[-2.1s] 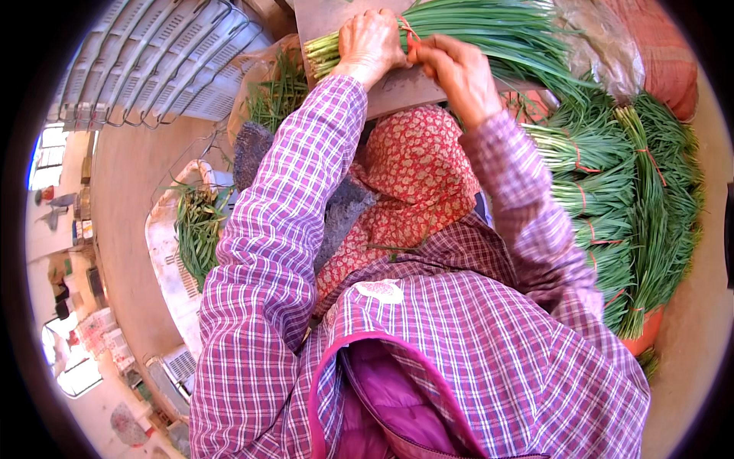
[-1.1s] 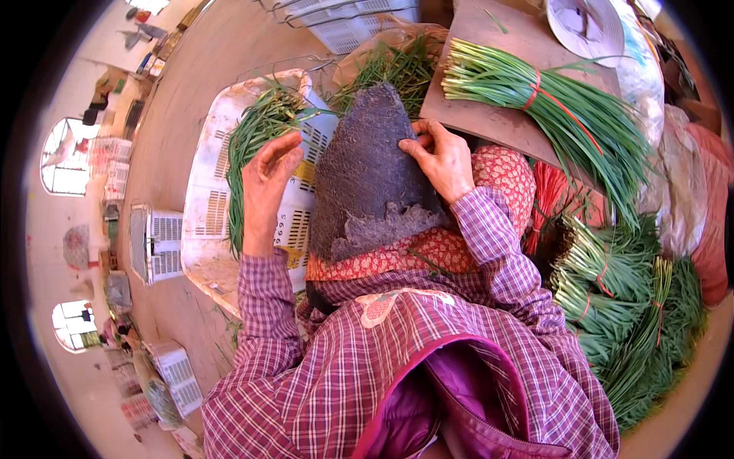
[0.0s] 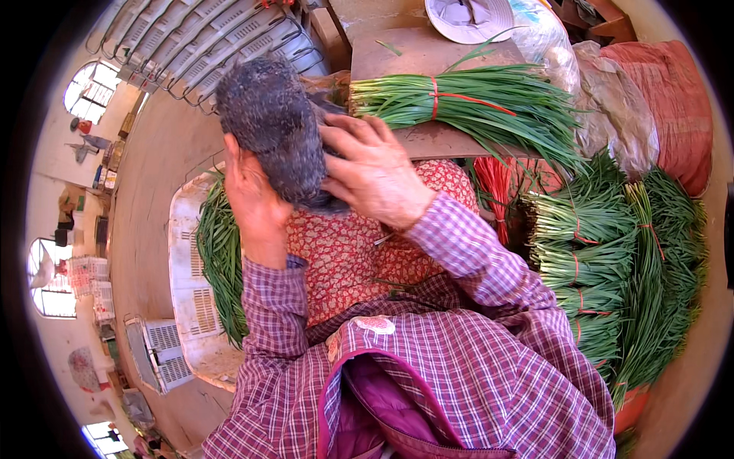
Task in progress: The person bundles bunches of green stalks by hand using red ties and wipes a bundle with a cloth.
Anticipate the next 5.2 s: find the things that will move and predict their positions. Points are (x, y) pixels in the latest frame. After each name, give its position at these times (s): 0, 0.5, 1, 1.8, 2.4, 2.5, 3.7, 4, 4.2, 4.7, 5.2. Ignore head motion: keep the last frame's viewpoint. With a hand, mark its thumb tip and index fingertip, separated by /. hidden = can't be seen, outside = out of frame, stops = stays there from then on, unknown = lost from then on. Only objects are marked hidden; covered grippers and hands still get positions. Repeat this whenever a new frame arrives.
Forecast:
tied bundle of green stalks: (461, 101) (461, 101) (461, 101) (461, 101) (461, 101) (461, 101) (461, 101) (463, 100) (461, 92) (319, 18) (269, 64)
dark gray cloth: (279, 132) (419, 95) (316, 129) (301, 147) (464, 164) (476, 164) (512, 228) (504, 233) (507, 219) (360, 65) (379, 85)
left hand: (228, 136)/(259, 116) (447, 107)/(430, 81) (292, 116)/(287, 115) (291, 125)/(284, 124) (421, 192)/(423, 175) (407, 158)/(410, 150) (312, 114)/(279, 71) (437, 127)/(461, 62) (433, 103)/(452, 53) (313, 58)/(329, 49) (241, 84)/(282, 73)
right hand: (325, 183)/(324, 165) (466, 83)/(465, 70) (461, 84)/(461, 75) (469, 89)/(472, 71) (502, 148)/(499, 139) (522, 159)/(516, 145) (549, 200)/(520, 180) (540, 205)/(509, 186) (544, 194)/(517, 175) (342, 104)/(338, 71) (382, 59)/(383, 25)

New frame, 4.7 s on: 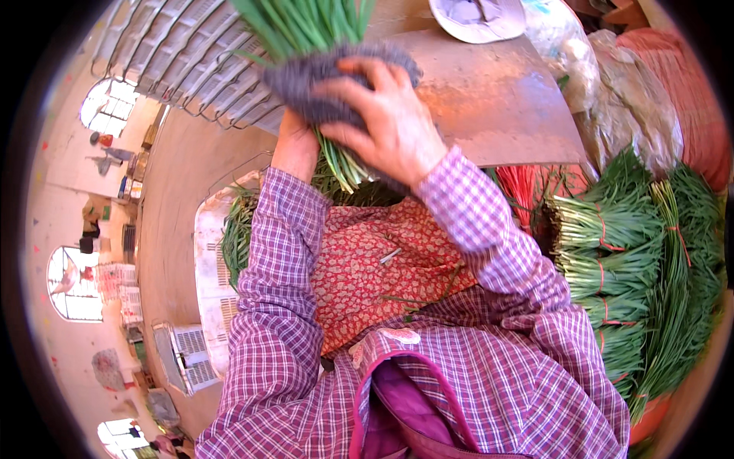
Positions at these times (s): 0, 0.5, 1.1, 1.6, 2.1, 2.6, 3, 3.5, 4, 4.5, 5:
tied bundle of green stalks: (312, 34) (243, 96) (243, 86) (273, 87) (270, 94) (232, 104) (226, 105) (220, 116) (199, 131) (211, 125) (240, 120)
dark gray cloth: (338, 86) (365, 107) (356, 94) (433, 37) (447, 56) (422, 92) stops
single long green leaf: hidden hidden hidden hidden hidden hidden hidden hidden (424, 141) (338, 220) (338, 220)
left hand: (306, 78)/(324, 66) (239, 110)/(280, 95) (284, 116)/(309, 111) (309, 120)/(338, 116) (270, 113)/(329, 96) (232, 122)/(293, 78) (229, 122)/(286, 83) (225, 127)/(253, 104) (195, 145)/(224, 110) (223, 119)/(255, 97) (258, 101)/(279, 71)
right hand: (336, 124)/(327, 91) (366, 74)/(367, 36) (387, 117)/(366, 63) outside outside (396, 61)/(396, 55) (320, 106)/(338, 97) (331, 93)/(344, 86) (476, 154)/(483, 151) (327, 109)/(338, 84) (323, 109)/(338, 84)

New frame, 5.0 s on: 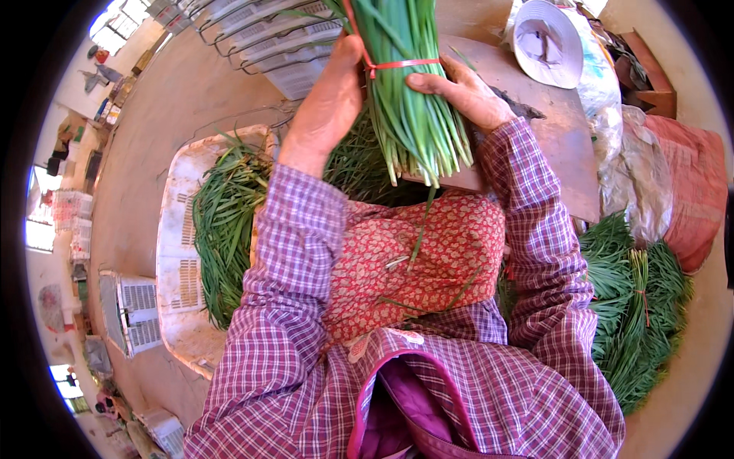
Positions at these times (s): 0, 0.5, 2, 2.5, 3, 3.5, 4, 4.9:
tied bundle of green stalks: (399, 55) (433, 64) (344, 47) (329, 51) (332, 56) (287, 52) (321, 57) (481, 44)
left hand: (344, 42)/(365, 21) (354, 48)/(374, 61) (290, 41)/(372, 33) (300, 39)/(326, 32) (300, 40)/(320, 35) (250, 51)/(280, 42) (290, 42)/(308, 35) (519, 85)/(518, 79)
right hand: (406, 85)/(411, 64) (494, 97)/(451, 90) (458, 58)/(456, 42) (430, 104)/(430, 81) (431, 125)/(440, 118) (446, 199)/(452, 187) (397, 91)/(420, 86) (565, 261)/(592, 194)

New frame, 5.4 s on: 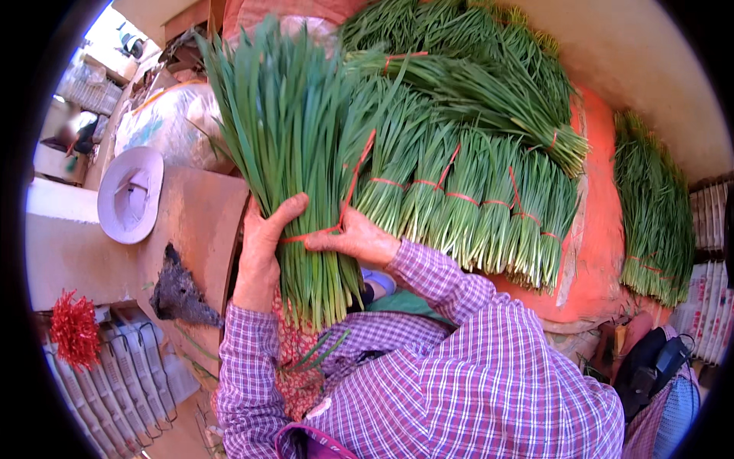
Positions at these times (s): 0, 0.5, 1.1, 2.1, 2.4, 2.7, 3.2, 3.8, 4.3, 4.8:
tied bundle of green stalks: (298, 189) (294, 170) (338, 191) (331, 144) stops
dark gray cloth: (180, 295) (180, 295) (180, 295) (180, 295) (180, 295) (180, 295) (180, 295) (183, 287) (172, 394) (228, 389)
red tie strip: hidden hidden hidden hidden hidden hidden hidden hidden (281, 142) (174, 232)
left hand: (300, 203)/(289, 180) (296, 193)/(283, 168) (337, 227)/(364, 173) (253, 301)/(231, 259) (244, 351)/(218, 332) (264, 381)/(251, 374) (234, 378)/(219, 374) (189, 300)/(173, 293) (175, 413)/(170, 394) (248, 394)/(234, 384)
right hand: (306, 246)/(304, 204) (305, 246)/(305, 203) (375, 249)/(378, 164) (315, 115)/(315, 102) (287, 169)/(284, 173) (280, 207)/(281, 207) (300, 193)/(300, 185) (285, 168)/(285, 166) (286, 169)/(284, 157) (181, 245)/(178, 238)

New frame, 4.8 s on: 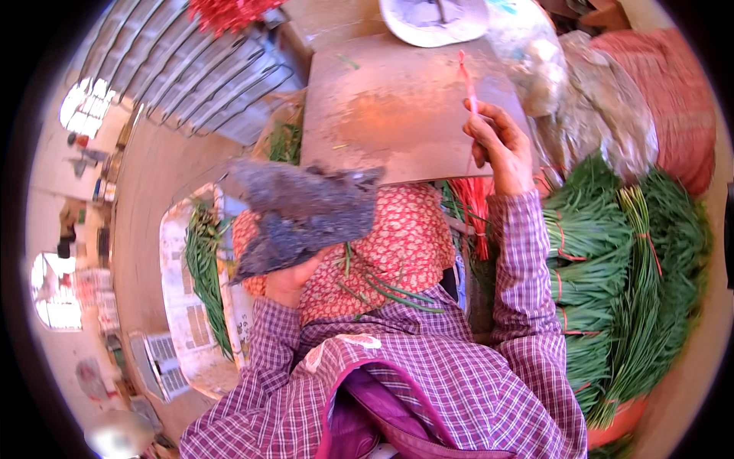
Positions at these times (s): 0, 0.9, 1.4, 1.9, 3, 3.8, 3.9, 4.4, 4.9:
dark gray cloth: (304, 212) (394, 264) (380, 289) (350, 293) stops
red tie strip: (470, 98) (390, 113) stops
loose bunch of green stalks: hidden (205, 243) (205, 243) (215, 241) (165, 232) (191, 254) (190, 250) (202, 256) (194, 265)
left hand: (310, 237)/(306, 211) (260, 282)/(263, 260) (191, 224)/(184, 210) (244, 245)/(220, 192) (138, 146)/(142, 132) (196, 290)/(218, 268) (205, 290)/(220, 269) (210, 296)/(216, 275) (204, 298)/(202, 277)
right hand: (472, 119)/(467, 105) (383, 230)/(385, 208) (381, 273)/(366, 242) (316, 258)/(305, 240) (137, 234)/(150, 184) (171, 238)/(178, 233) (172, 194)/(175, 195) (217, 105)/(212, 127) (197, 177)/(205, 147)

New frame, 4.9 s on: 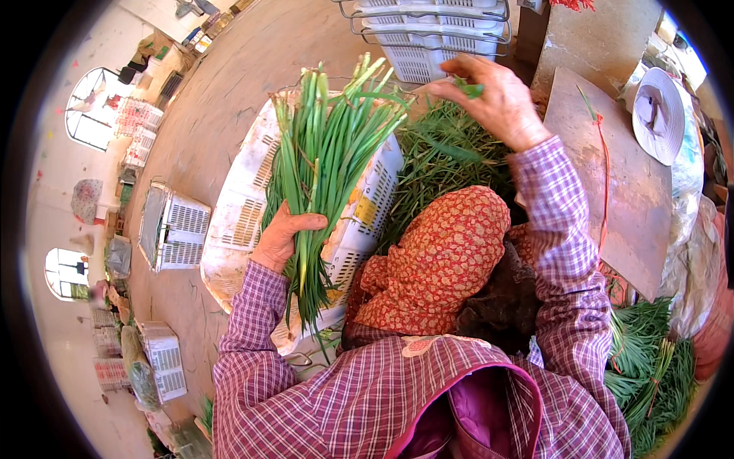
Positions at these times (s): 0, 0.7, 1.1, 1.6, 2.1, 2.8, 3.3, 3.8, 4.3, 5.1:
loose bunch of green stalks: (319, 172) (318, 178) (329, 182) (302, 189) (320, 189) (318, 187) (329, 172) (335, 174) (340, 171) (331, 162)
left hand: (321, 221)/(323, 192) (321, 228)/(318, 193) (326, 236)/(331, 194) (299, 241)/(310, 221) (313, 244)/(319, 201) (320, 234)/(325, 199) (346, 203)/(342, 179) (348, 212)/(347, 184) (352, 210)/(349, 183) (341, 199)/(336, 173)
right hand: (431, 91)/(448, 66) (462, 80)/(469, 62) (396, 85)/(396, 86) (530, 54)/(537, 45) (405, 114)/(406, 101) (421, 111)/(422, 104) (338, 150)/(358, 148) (377, 91)/(389, 94) (364, 96)/(377, 104) (380, 126)/(393, 121)

